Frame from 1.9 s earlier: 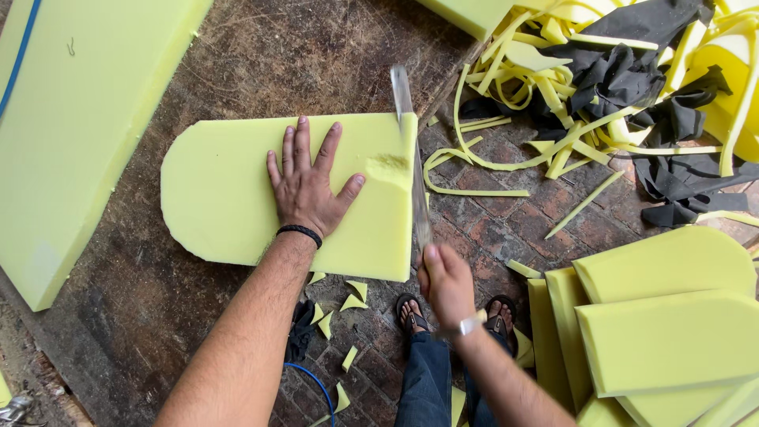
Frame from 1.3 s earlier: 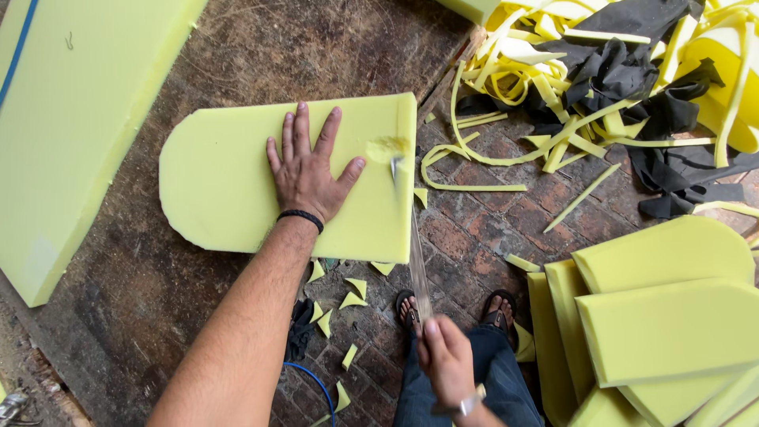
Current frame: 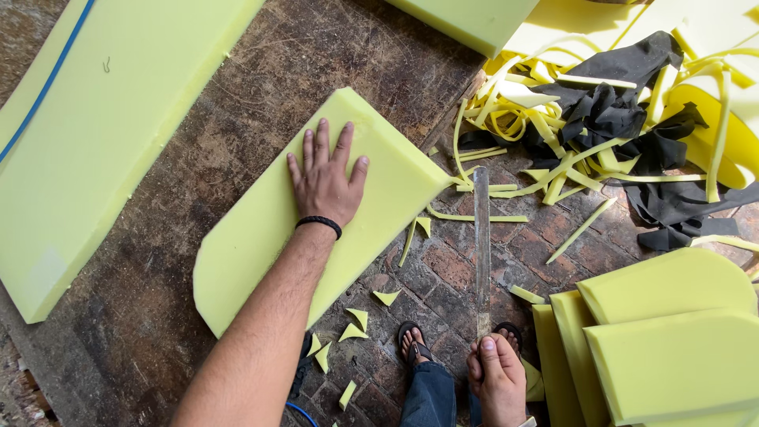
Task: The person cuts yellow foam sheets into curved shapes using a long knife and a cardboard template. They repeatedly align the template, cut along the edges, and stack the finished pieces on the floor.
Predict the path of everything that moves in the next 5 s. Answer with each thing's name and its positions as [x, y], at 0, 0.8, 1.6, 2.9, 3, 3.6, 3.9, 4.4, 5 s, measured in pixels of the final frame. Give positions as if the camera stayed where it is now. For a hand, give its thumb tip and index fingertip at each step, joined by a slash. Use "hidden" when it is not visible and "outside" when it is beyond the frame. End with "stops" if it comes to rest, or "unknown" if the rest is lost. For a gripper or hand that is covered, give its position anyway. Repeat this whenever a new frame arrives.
arched yellow foam pad with cardboard backing: [314, 213] [312, 228] [318, 209] [302, 214] [298, 215] [294, 221] [296, 218] [288, 219] [294, 230]
long steel knife: [482, 251] [408, 184] [388, 210] [386, 323] [384, 303] [391, 292] [420, 257] [414, 306] [419, 239]
left hand: [361, 157]/[343, 124] [349, 196]/[328, 152] [350, 185]/[330, 143] [324, 216]/[300, 178] [323, 214]/[299, 177] [315, 205]/[279, 180] [355, 206]/[332, 169] [369, 214]/[354, 174] [349, 172]/[318, 152]
right hand: [486, 338]/[472, 348] [409, 266]/[402, 280] [388, 295]/[381, 311] [406, 381]/[398, 391] [405, 374]/[398, 388] [422, 373]/[419, 387] [443, 364]/[438, 378] [433, 373]/[434, 389] [445, 331]/[441, 345]

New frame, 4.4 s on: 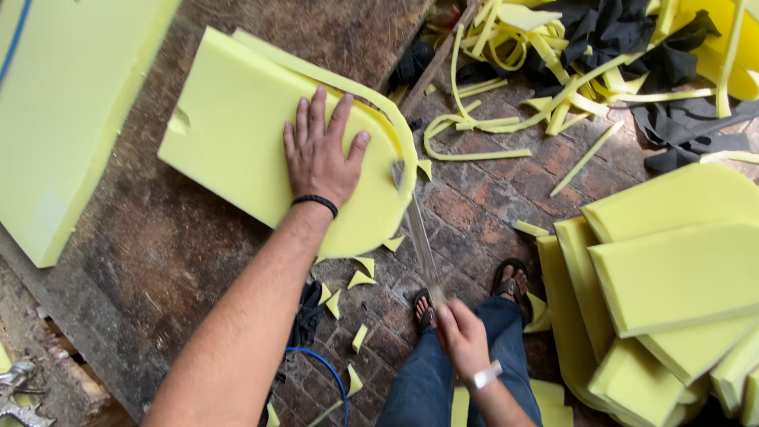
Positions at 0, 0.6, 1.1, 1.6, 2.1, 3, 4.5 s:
arched yellow foam pad with cardboard backing: [285, 142] [292, 158] [286, 167] [288, 158] [286, 164] [290, 155] [290, 166]
long steel knife: [417, 231] [419, 164] [413, 168] [402, 189] [381, 162] [359, 170] [515, 220]
left hand: [366, 133]/[347, 92] [342, 92]/[309, 75] [313, 78]/[277, 78] [341, 129]/[307, 84] [335, 102]/[289, 71] [311, 156]/[289, 116] [322, 217]/[296, 178]
right hand: [439, 292]/[440, 307] [449, 252]/[445, 265] [437, 248]/[436, 264] [423, 244]/[420, 252] [398, 232]/[392, 241] [373, 252]/[367, 266] [516, 320]/[506, 325]

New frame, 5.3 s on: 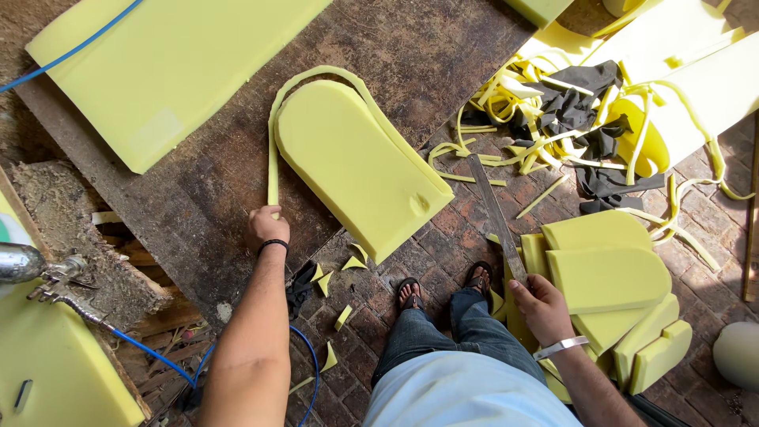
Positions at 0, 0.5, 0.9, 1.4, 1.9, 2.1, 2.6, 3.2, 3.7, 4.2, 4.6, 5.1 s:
arched yellow foam pad with cardboard backing: [359, 166] [359, 166] [359, 166] [355, 164] [352, 159] [362, 146] [358, 144] [353, 142] stops
long steel knife: [497, 217] [463, 181] [468, 213] [605, 188] [554, 181] [537, 160] [409, 75] [367, 54] [373, 66] [441, 164] [463, 177] outside
long curved yellow foam strip: [320, 71] [352, 119] [352, 185] [550, 140] [437, 62] stops
left hand: [285, 219]/[281, 209] [460, 292]/[468, 292] [454, 309]/[465, 315] [401, 223]/[421, 188] [449, 157]/[409, 131] [418, 153]/[402, 113] [404, 148]/[384, 114] [405, 146]/[382, 111] [399, 140]/[373, 109] stops
right hand: [512, 283]/[514, 292] [472, 256]/[464, 250] [486, 268]/[482, 271] [560, 248]/[560, 244] [544, 250]/[538, 250] [530, 238]/[527, 234] [434, 160]/[431, 137] [406, 133]/[397, 109] [417, 146]/[408, 125] [471, 231]/[466, 204] [511, 249]/[505, 226] [397, 82]/[394, 52]

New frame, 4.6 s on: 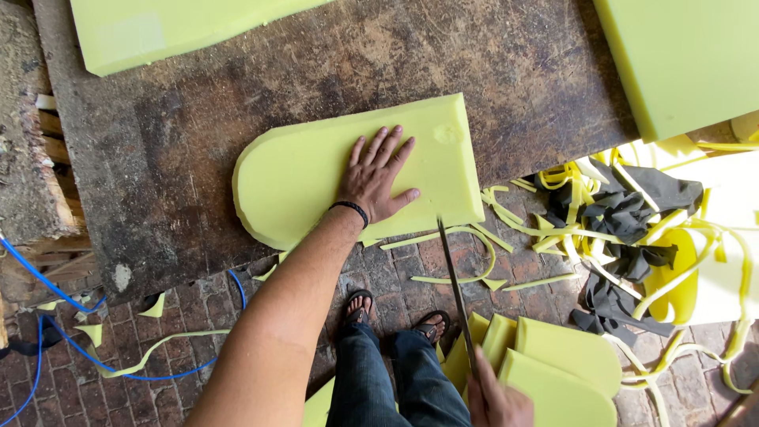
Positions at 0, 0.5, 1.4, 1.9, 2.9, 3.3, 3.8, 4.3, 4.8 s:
arched yellow foam pad with cardboard backing: [358, 174] [356, 174] [358, 179] [359, 180] [356, 180] [357, 182] [355, 183] [356, 182] [357, 151]
long steel knife: [457, 291] [491, 46] stops
dented yellow foam offcut block: [453, 160] [453, 160] [447, 166] [451, 178] [440, 151] [444, 167] [428, 165] [434, 185] [541, 299]
left hand: [417, 193]/[408, 138] [417, 195]/[407, 142] [413, 189]/[407, 143] [415, 188]/[407, 144] [414, 192]/[409, 147] [413, 195]/[404, 155] [412, 195]/[401, 162] [406, 201]/[407, 157] [406, 139]/[385, 94]
right hand: [471, 371]/[479, 346] [449, 125]/[464, 87] [419, 140]/[423, 114] [438, 160]/[439, 159] [437, 167]/[455, 131] [445, 174]/[449, 156] [423, 212]/[434, 158] [431, 218]/[448, 203] [540, 312]/[571, 299]

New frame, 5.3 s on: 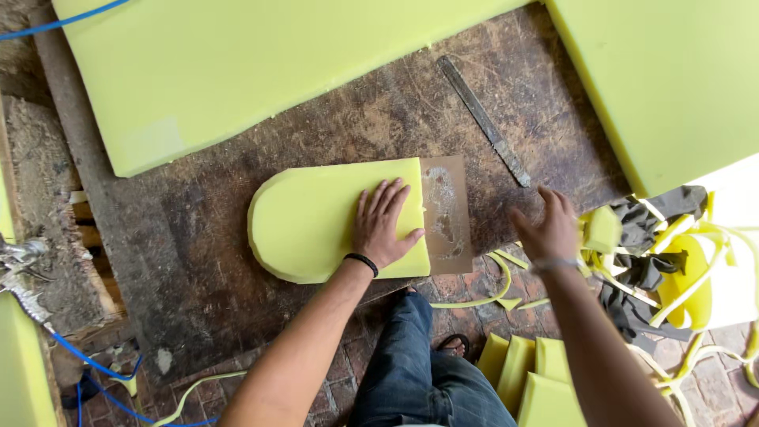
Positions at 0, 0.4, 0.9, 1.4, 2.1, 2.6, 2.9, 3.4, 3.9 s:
arched yellow foam pad with cardboard backing: [359, 219] [358, 222] [357, 224] [368, 223] [375, 223] [373, 220] [371, 218] [365, 222] [371, 226]
long steel knife: [484, 121] [478, 126] [451, 191] [414, 175] [434, 228] [453, 291] [627, 216] [518, 105] [518, 105]
tapered yellow foam sliver: hidden hidden hidden hidden [437, 238] [437, 238] [437, 238] [437, 238] [429, 220]
left hand: [421, 231]/[405, 182] [415, 194]/[407, 188] [410, 210]/[400, 181] stops
right hand: [509, 212]/[542, 190] [505, 192]/[521, 185] [464, 258]/[472, 234] [434, 241]/[436, 210] [442, 277]/[445, 248] [469, 343]/[472, 316] [564, 289]/[577, 274] [441, 177]/[438, 156] [438, 185]/[439, 192]

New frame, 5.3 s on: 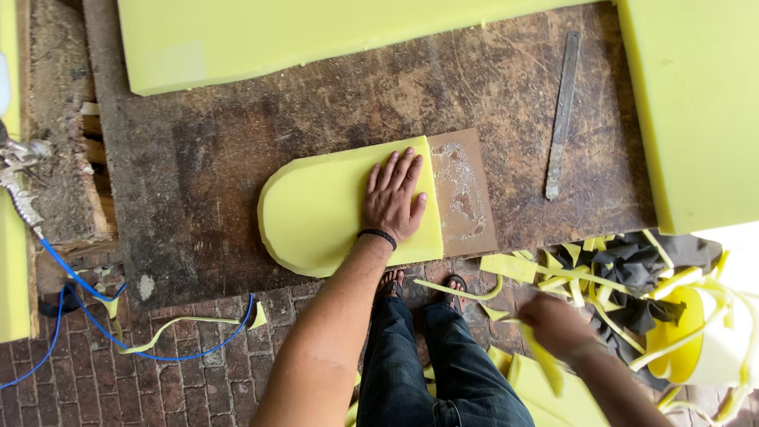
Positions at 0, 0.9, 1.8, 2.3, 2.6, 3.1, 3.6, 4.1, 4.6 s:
arched yellow foam pad with cardboard backing: [376, 204] [334, 218] [334, 218] [334, 218] [334, 218] [334, 218] [349, 194] [349, 207] [350, 212]
tiny yellow foam scrap: hidden hidden [305, 373] [302, 345] [319, 351] hidden hidden hidden hidden
rectangular yellow foam sheet: hidden outside outside outside outside outside [541, 261] [480, 207] [473, 206]
left hand: [422, 194]/[416, 155] [356, 363]/[340, 341] outside outside/[349, 423] outside [284, 410]/[280, 374] [419, 201]/[401, 177] [396, 192]/[374, 158] [402, 199]/[382, 163]
right hand: [523, 318]/[518, 317] [478, 304]/[497, 300] [323, 378]/[316, 371] [323, 353]/[310, 342] [331, 351]/[330, 344] [392, 362]/[403, 303] [562, 235]/[588, 201] [496, 199]/[521, 171] [496, 206]/[528, 180]

